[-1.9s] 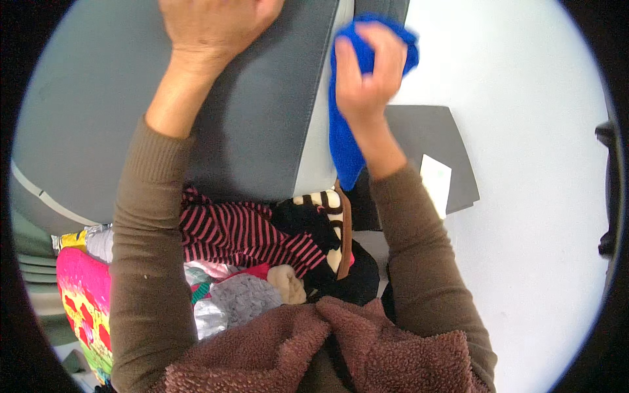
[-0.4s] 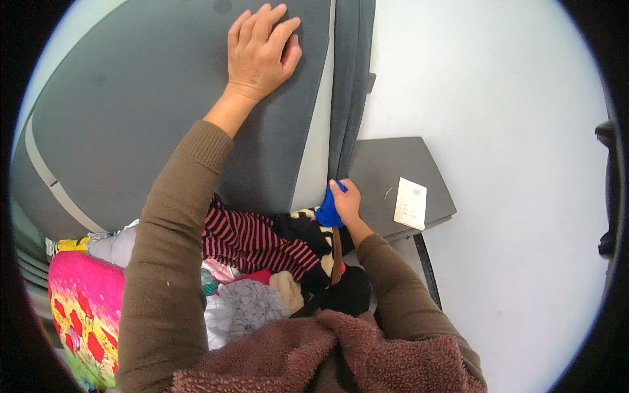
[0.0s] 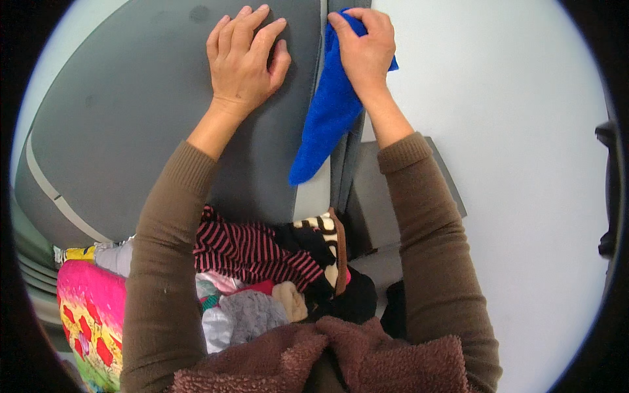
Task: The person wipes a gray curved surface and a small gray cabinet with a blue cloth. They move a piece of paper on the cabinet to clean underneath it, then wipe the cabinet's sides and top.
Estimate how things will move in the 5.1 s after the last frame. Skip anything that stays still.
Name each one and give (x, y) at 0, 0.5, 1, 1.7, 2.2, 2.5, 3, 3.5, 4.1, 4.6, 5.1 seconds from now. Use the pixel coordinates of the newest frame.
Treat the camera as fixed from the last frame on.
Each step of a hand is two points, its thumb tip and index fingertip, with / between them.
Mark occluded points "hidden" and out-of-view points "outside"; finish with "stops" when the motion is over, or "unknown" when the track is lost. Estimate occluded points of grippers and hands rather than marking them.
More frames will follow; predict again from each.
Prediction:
blue cloth: (336, 93) (334, 203) (352, 101) (347, 179) (339, 174) (347, 188) (336, 203) (338, 150) (348, 216) (343, 194) (327, 164)
left hand: (279, 40)/(282, 19) (284, 38)/(286, 18) (273, 42)/(279, 22) (336, 58)/(351, 43) (337, 53)/(364, 34) (342, 61)/(372, 37) (340, 58)/(365, 37) (332, 50)/(359, 33) (338, 56)/(364, 38) (327, 47)/(358, 33) (326, 54)/(356, 37)
right hand: (331, 17)/(346, 14) (335, 172)/(341, 168) (329, 69)/(340, 58) (347, 134)/(354, 127) (335, 151)/(342, 146) (346, 153)/(351, 147) (332, 179)/(337, 174) (324, 126)/(331, 122) (341, 175)/(345, 171) (328, 185)/(330, 180) (314, 143)/(319, 138)

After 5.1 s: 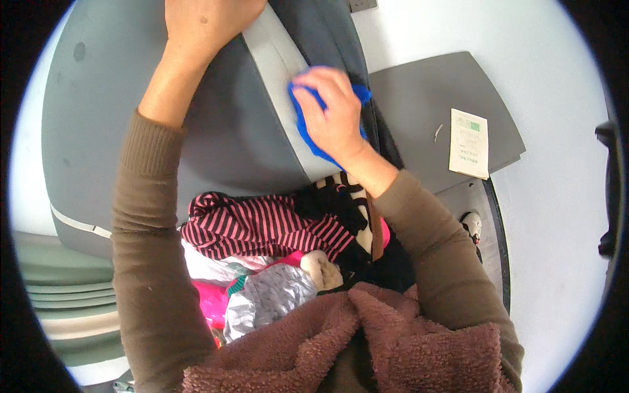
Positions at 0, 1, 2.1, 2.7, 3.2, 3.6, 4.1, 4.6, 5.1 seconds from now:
blue cloth: (322, 113) (348, 143) (357, 163) (351, 141) (380, 184) (374, 143) (362, 141) (362, 146) (381, 168)
left hand: outside (287, 72)/(283, 65) (291, 63)/(292, 56) outside (281, 14)/(301, 2) (275, 10)/(292, 0) (282, 5)/outside (282, 7)/(297, 2) (298, 24)/(301, 12)
right hand: (298, 92)/(302, 84) (328, 115)/(320, 96) (340, 141)/(336, 129) (334, 122)/(338, 108) (371, 151)/(378, 144) (351, 147)/(357, 140) (357, 135)/(365, 130) (352, 132)/(358, 132) (374, 131)/(378, 134)

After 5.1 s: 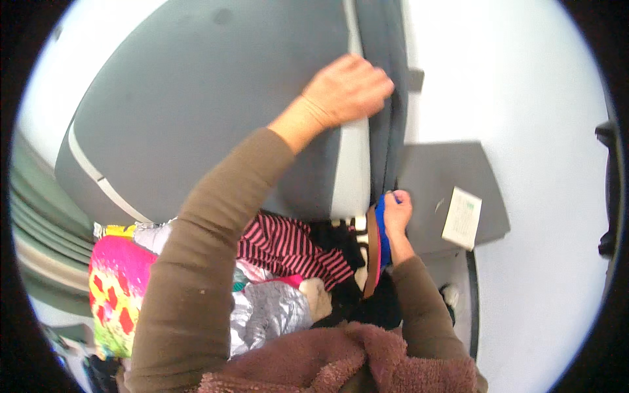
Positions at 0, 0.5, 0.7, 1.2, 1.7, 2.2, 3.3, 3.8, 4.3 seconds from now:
blue cloth: (385, 224) (345, 105) (357, 130) (416, 123) outside (410, 38) outside (158, 59) (106, 118)
left hand: (374, 93)/(381, 87) (297, 131)/(283, 102) (322, 168)/(304, 143) (435, 179)/(411, 124) outside (415, 70)/(352, 12) outside (154, 25)/(158, 31) (91, 97)/(91, 100)
right hand: (388, 192)/(390, 196) (307, 126)/(305, 88) (322, 157)/(324, 129) (417, 92)/(410, 95) outside (392, 6)/(371, 6) outside outside outside

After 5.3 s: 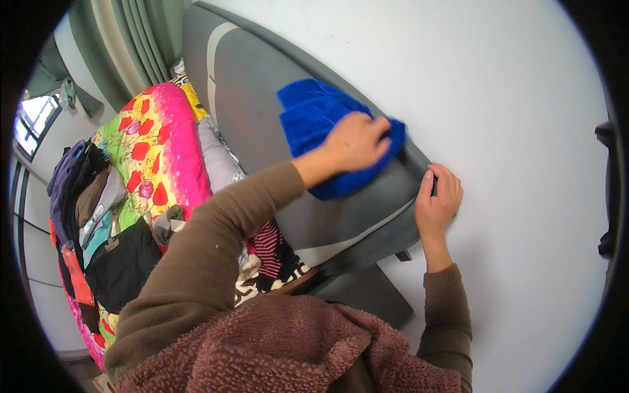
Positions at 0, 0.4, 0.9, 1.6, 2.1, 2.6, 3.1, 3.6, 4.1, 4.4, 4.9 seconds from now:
blue cloth: (334, 136) (377, 158) (281, 69) (286, 78) (368, 136) (265, 54) (228, 31) (226, 39) (265, 109) (326, 236) (294, 180)
left hand: (381, 141)/(382, 129) (422, 210)/(440, 188) (293, 51)/(294, 46) (312, 57)/(306, 42) (421, 174)/(427, 161) (291, 50)/(294, 47) (243, 18)/(241, 14) (244, 25)/(241, 28) (295, 92)/(292, 97) (334, 218)/(339, 227) (263, 85)/(285, 75)
right hand: (431, 174)/(433, 167) (452, 194)/(455, 178) (446, 196)/(447, 189) (441, 186)/(439, 182) (440, 184)/(441, 181) (452, 197)/(450, 194) (459, 204)/(459, 207) (460, 204)/(462, 207) (445, 187)/(444, 186) (439, 177)/(438, 177) (438, 173)/(438, 173)

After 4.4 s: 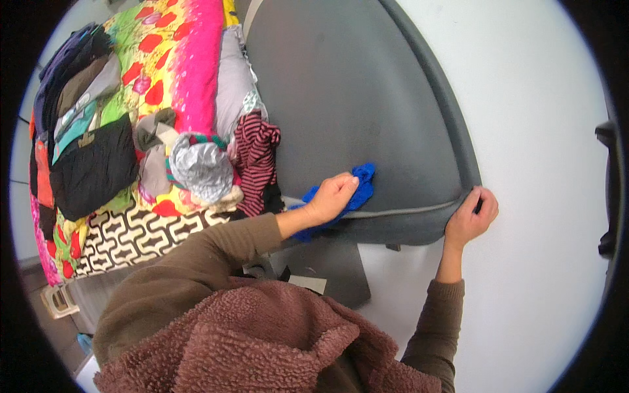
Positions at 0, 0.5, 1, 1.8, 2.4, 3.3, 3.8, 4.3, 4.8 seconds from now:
blue cloth: (339, 198) (351, 125) (342, 157) (286, 35) (321, 89) (281, 48) (283, 67) outside (313, 21)
left hand: (356, 182)/(356, 193) (381, 4)/(402, 10) (386, 173)/(387, 163) (293, 20)/(287, 22) (342, 40)/(331, 32) (292, 32)/(281, 29) (303, 59)/(296, 51) outside (328, 18)/(319, 15)
right hand: (476, 191)/(475, 190) (477, 187)/(475, 186) (477, 191)/(476, 191) (468, 181)/(465, 172) (424, 105)/(421, 82) (402, 59)/(400, 42) (402, 60)/(405, 46) (399, 63)/(404, 49) (397, 61)/(400, 48)

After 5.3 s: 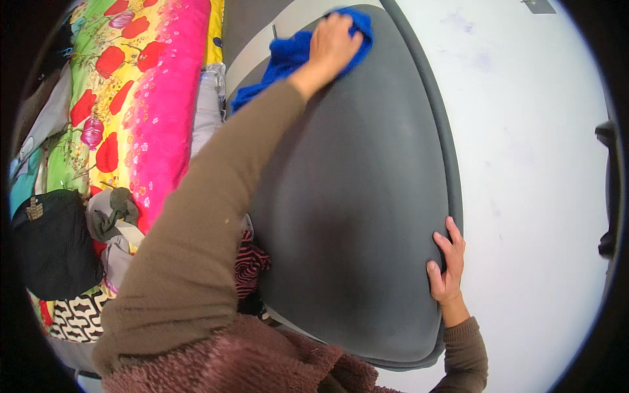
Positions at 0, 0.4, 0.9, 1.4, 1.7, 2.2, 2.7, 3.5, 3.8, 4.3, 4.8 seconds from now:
blue cloth: (310, 54) (336, 152) (324, 53) (329, 279) (316, 190) (265, 91) (269, 130) (304, 44) (253, 57) (255, 69) (254, 65)
left hand: (357, 37)/(348, 31) (362, 144)/(352, 132) (380, 35)/(375, 28) (389, 307)/(395, 302) (330, 181)/(326, 178) (269, 72)/(261, 70) (285, 107)/(277, 101) (346, 26)/(345, 21) (269, 38)/(271, 39) (276, 52)/(276, 51) (274, 54)/(273, 55)
right hand: (430, 261)/(435, 235) (429, 261)/(434, 235) (429, 261)/(434, 234) (435, 253)/(438, 226) (438, 254)/(440, 227) (440, 264)/(445, 238) (440, 265)/(447, 239) (441, 244)/(454, 207) (418, 202)/(433, 164) stops

